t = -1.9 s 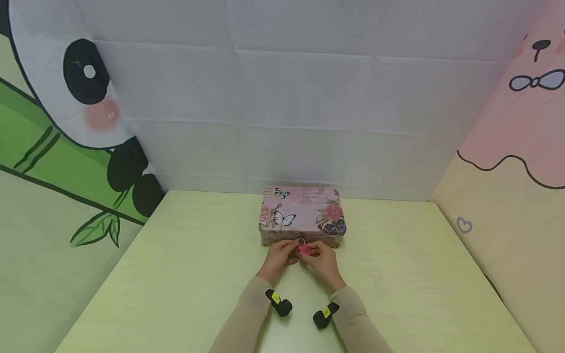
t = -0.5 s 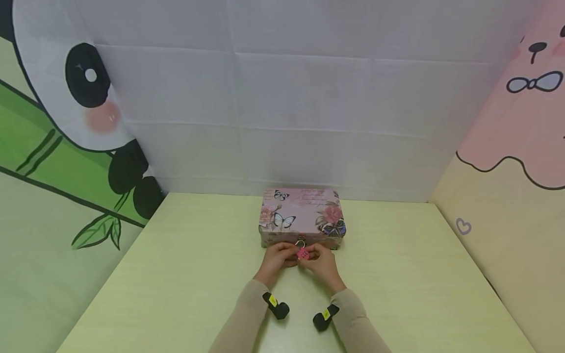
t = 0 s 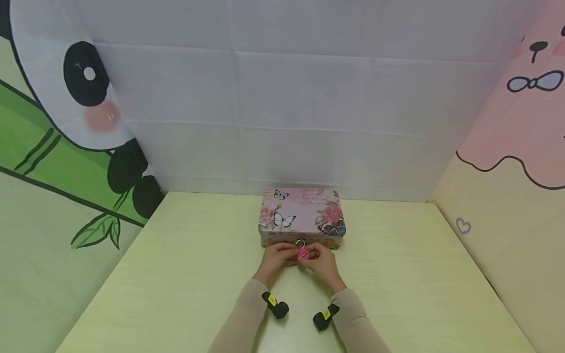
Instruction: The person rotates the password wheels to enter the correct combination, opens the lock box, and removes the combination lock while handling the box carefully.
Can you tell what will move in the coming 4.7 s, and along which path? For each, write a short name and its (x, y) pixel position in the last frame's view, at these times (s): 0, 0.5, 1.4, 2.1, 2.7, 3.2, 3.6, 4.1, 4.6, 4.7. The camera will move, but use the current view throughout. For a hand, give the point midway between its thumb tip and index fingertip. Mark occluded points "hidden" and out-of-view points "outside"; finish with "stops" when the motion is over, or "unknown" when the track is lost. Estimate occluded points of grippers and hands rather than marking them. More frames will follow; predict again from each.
right hand: (294, 256) (298, 247) stops

